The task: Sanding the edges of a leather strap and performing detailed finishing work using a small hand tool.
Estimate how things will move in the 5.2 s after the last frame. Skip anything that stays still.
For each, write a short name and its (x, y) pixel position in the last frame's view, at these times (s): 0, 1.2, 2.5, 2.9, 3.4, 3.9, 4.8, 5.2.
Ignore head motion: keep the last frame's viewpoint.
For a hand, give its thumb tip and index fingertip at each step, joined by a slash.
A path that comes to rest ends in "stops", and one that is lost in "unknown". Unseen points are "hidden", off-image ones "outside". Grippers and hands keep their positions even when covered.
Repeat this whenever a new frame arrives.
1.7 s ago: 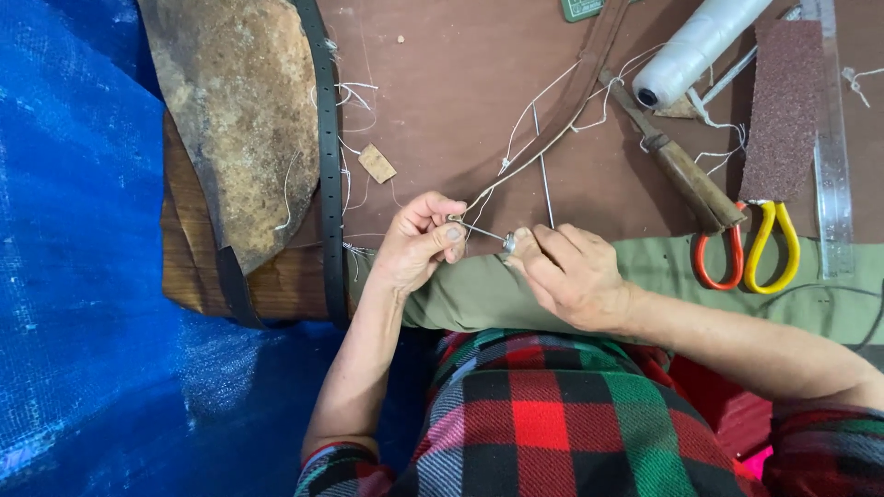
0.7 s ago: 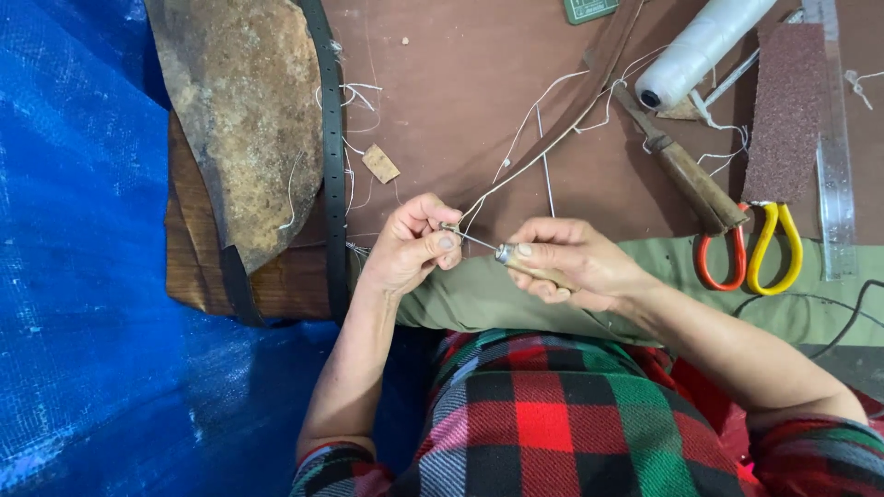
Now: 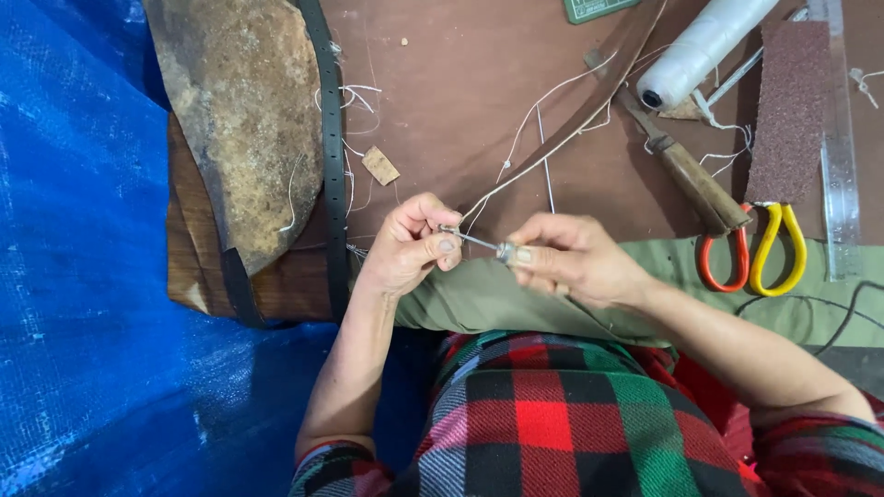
small awl with light wooden handle: (519, 257) (577, 303) (575, 269) (574, 267) (572, 250) (569, 254) (603, 257) (601, 254)
brown leather strap with white thread: (580, 110) (601, 123) (528, 90) (531, 92) (522, 88) (515, 84) (556, 97) (606, 104)
left hand: (456, 243)/(456, 220) (525, 213)/(541, 237) (522, 174)/(531, 197) (523, 172)/(534, 196) (516, 169)/(526, 193) (511, 171)/(529, 187) (557, 227)/(558, 189) (556, 235)/(561, 205)
right hand: (516, 255)/(510, 245) (585, 281)/(556, 284) (578, 245)/(558, 262) (585, 262)/(559, 254) (568, 260)/(572, 233) (583, 249)/(565, 245) (620, 254)/(588, 255) (605, 271)/(597, 244)

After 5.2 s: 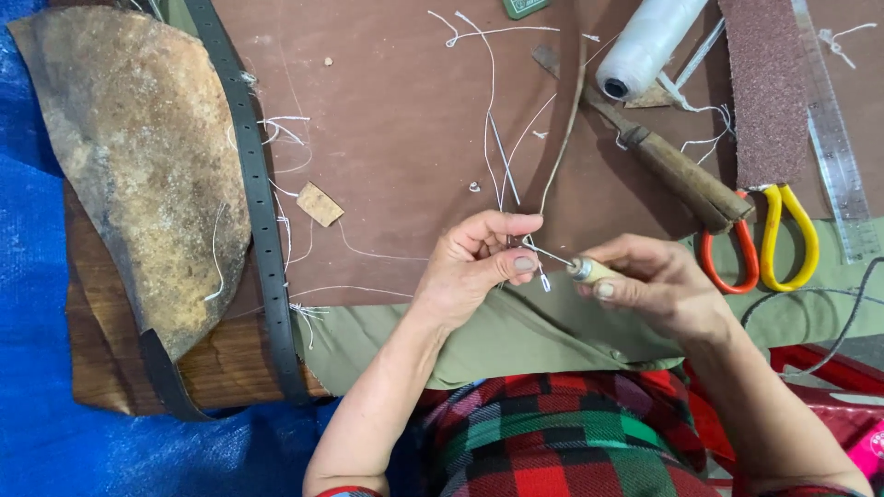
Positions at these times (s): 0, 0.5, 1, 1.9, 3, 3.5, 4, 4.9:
small awl with light wooden handle: (591, 272) (582, 280) (580, 284) (566, 289) (554, 291) (546, 281) (589, 298) (590, 278)
brown leather strap with white thread: (568, 94) (573, 100) (578, 108) (573, 112) (575, 111) (564, 123) stops
left hand: (536, 258)/(535, 220) (525, 263)/(524, 229) (523, 266)/(521, 236) (510, 266)/(507, 238) (505, 260)/(502, 234) (491, 249)/(489, 226) (530, 277)/(531, 234) (510, 272)/(518, 248)
right hand: (600, 291)/(585, 260) (590, 286)/(576, 266) (576, 296)/(580, 269) (572, 285)/(563, 288) (561, 279)/(551, 280) (542, 282)/(538, 277) (601, 305)/(577, 285) (583, 287)/(597, 259)

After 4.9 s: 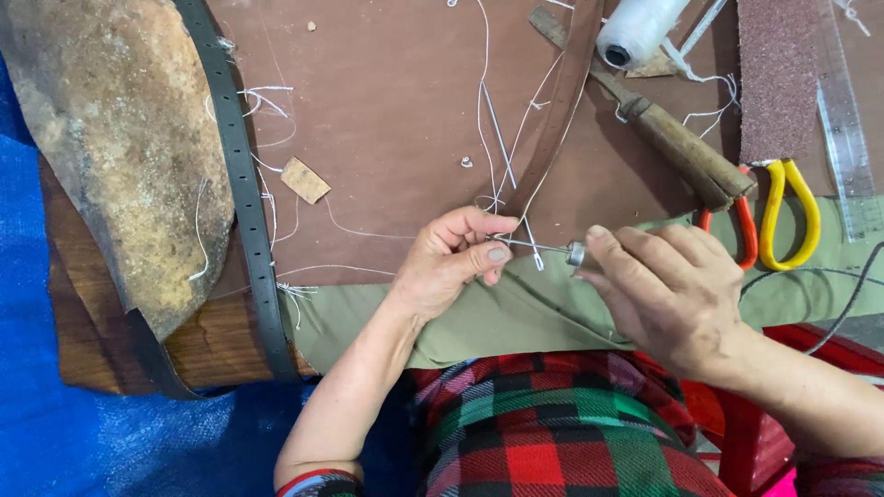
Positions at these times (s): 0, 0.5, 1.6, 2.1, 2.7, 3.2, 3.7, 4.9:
small awl with light wooden handle: (587, 257) (574, 260) (562, 276) (552, 267) (553, 261) (547, 261) (551, 261) (559, 263)
left hand: (505, 250)/(513, 225) (501, 259)/(505, 231) (493, 264)/(496, 241) (484, 254)/(488, 231) (487, 253)/(489, 232) (487, 250)/(487, 227) (490, 253)/(492, 231) (501, 251)/(500, 222)
right hand: (580, 266)/(594, 237) (569, 275)/(565, 250) (554, 264)/(560, 288) (551, 271)/(544, 264) (545, 271)/(551, 265) (537, 273)/(542, 242) (545, 274)/(544, 246) (554, 259)/(556, 285)

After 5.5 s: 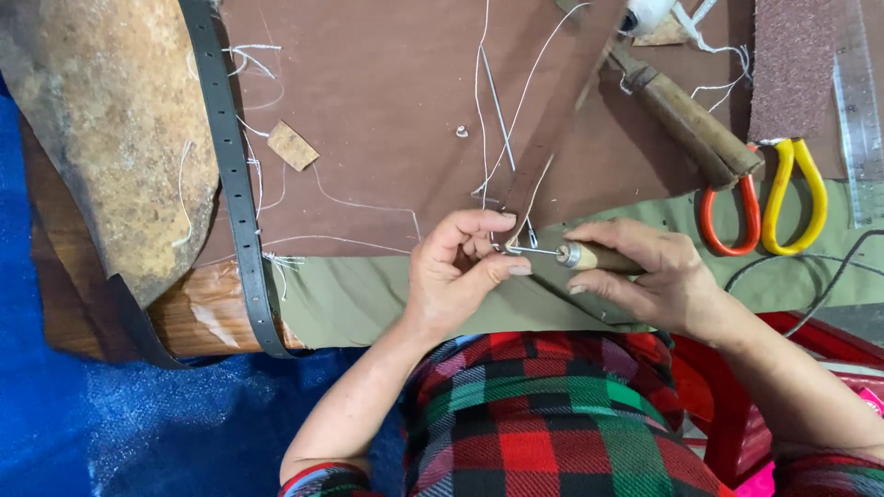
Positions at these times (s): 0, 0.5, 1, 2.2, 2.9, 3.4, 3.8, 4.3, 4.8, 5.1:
small awl with light wooden handle: (587, 257) (591, 263) (598, 273) (591, 285) (585, 278) (557, 277) (540, 278) (524, 280) (548, 268) (564, 277)
brown leather strap with white thread: (561, 97) (550, 92) (542, 91) (515, 91) (548, 95) (543, 92) (540, 88) (548, 84) (553, 79) (557, 89)
left hand: (513, 263)/(501, 217) (513, 251)/(518, 218) (528, 264)/(528, 224) (529, 268)/(530, 223) (507, 275)/(512, 245) (481, 277)/(482, 244) (470, 268)/(471, 242) (457, 263)/(456, 237) (450, 241)/(481, 214) (476, 272)/(479, 212)
right hand: (574, 275)/(575, 230) (589, 273)/(582, 256) (591, 300)/(581, 256) (612, 276)/(567, 299) (588, 302)/(570, 266) (565, 279)/(540, 278) (546, 297)/(534, 272) (528, 296)/(523, 269) (561, 261)/(532, 258) (578, 272)/(550, 265)

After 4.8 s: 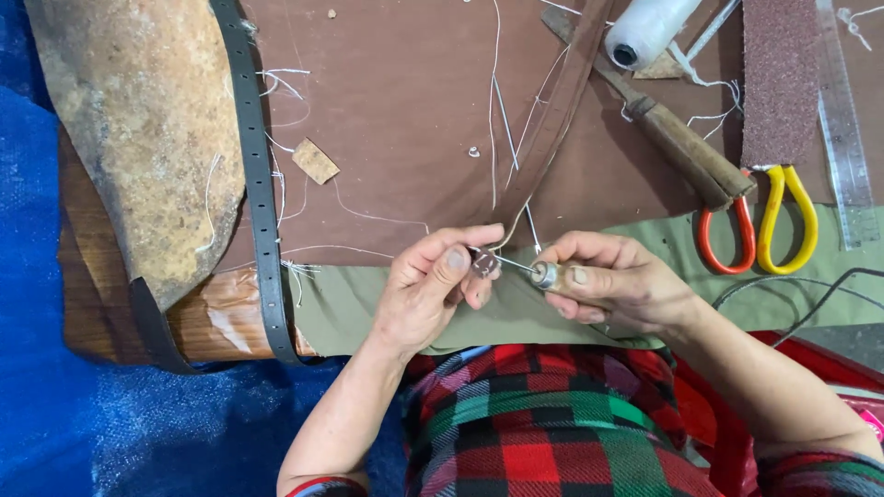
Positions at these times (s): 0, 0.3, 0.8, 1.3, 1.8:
small awl with light wooden handle: (555, 279) (570, 289) (583, 287) stops
brown leather strap with white thread: (562, 105) (566, 113) (570, 118) (571, 121) (565, 126)
left hand: (463, 250)/(493, 226) (488, 278)/(492, 223) (497, 270)/(501, 261) (498, 248)/(500, 248) (501, 239)/(499, 252)
right hand: (567, 272)/(540, 269) (583, 284)/(556, 278) (596, 281)/(569, 278) stops

